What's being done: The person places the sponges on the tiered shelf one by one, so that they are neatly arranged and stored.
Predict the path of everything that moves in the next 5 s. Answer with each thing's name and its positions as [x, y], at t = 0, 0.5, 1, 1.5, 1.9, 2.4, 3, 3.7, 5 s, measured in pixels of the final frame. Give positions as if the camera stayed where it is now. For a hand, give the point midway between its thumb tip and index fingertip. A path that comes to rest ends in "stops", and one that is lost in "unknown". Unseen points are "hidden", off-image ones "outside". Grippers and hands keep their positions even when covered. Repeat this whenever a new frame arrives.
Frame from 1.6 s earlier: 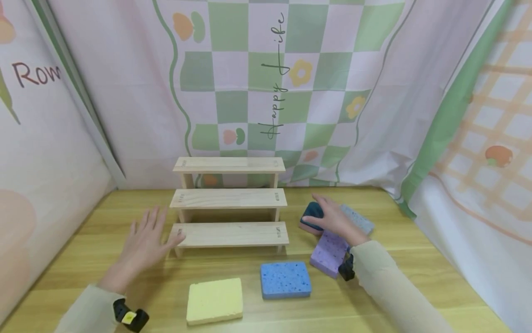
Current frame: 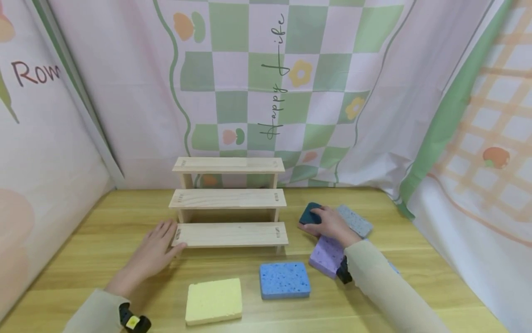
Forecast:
dark teal and pink sponge: [312, 216] [312, 217] [313, 216] [312, 215] [312, 215] [313, 207] [316, 193] [302, 165] [241, 155]
right hand: [319, 217] [315, 217] [314, 218] [314, 221] [315, 223] [319, 213] [327, 195] [315, 168] [255, 159]

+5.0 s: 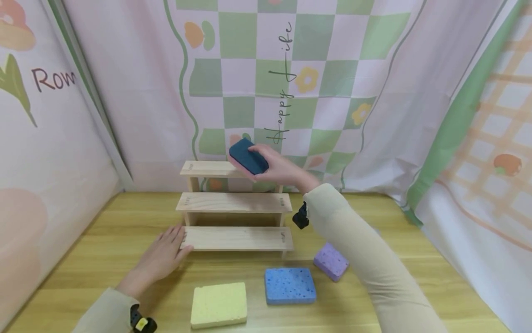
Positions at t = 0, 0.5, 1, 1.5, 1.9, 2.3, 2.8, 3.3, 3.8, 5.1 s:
dark teal and pink sponge: [248, 159] [229, 165] [223, 170] [220, 166] [219, 163] stops
right hand: [261, 163] [240, 170] [236, 175] [237, 170] [238, 168] [237, 167] [237, 165] [247, 158] [267, 158] [329, 173]

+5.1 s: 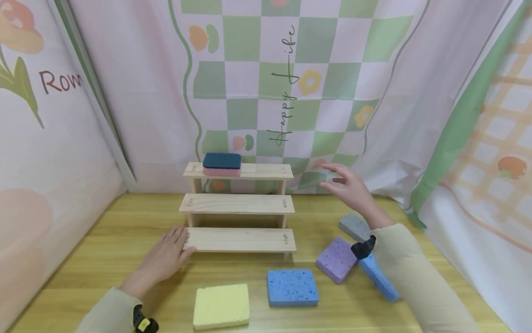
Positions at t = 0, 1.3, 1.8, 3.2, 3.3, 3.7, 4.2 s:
gray sponge: [358, 228] [358, 228] [360, 231] [362, 228] [362, 226] [356, 211] [340, 196]
right hand: [332, 175] [368, 218] [369, 230] [377, 231] [377, 229] [372, 216] [358, 200]

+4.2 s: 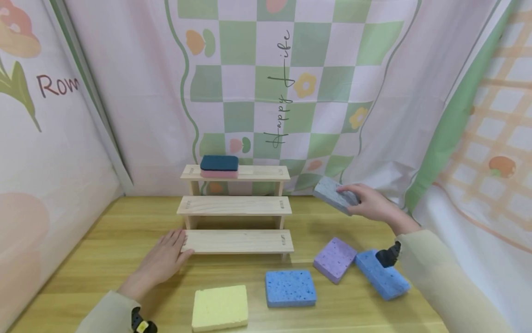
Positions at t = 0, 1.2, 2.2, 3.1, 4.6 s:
gray sponge: [336, 195] [287, 177] [264, 171] [260, 168] [261, 168]
right hand: [353, 200] [306, 180] [282, 176] [279, 171] [296, 170]

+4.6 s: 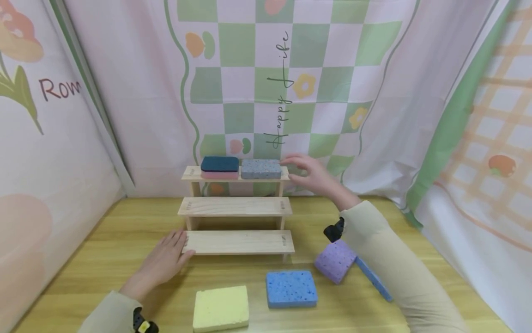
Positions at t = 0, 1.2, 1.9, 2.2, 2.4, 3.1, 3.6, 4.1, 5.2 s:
purple sponge: [336, 261] [336, 261] [336, 261] [336, 261] [336, 261] [333, 262] [332, 261] [332, 247] [331, 221]
right hand: [296, 170] [347, 217] [348, 246] [349, 252] [347, 255] [347, 259] [348, 258] [347, 245] [344, 224]

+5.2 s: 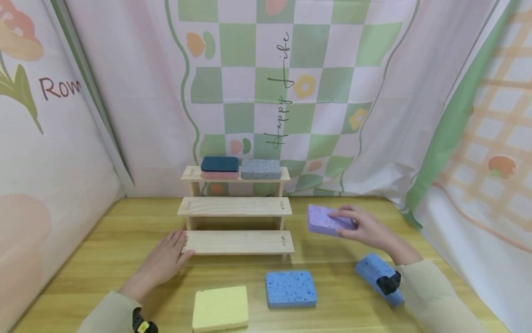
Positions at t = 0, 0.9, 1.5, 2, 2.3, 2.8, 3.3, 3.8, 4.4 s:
purple sponge: [331, 221] [300, 207] [274, 209] [254, 210] [239, 210] [227, 209] [220, 206] [217, 203] [216, 201]
right hand: [344, 224] [314, 211] [288, 211] [266, 212] [252, 213] [240, 210] [234, 206] [230, 206] [229, 205]

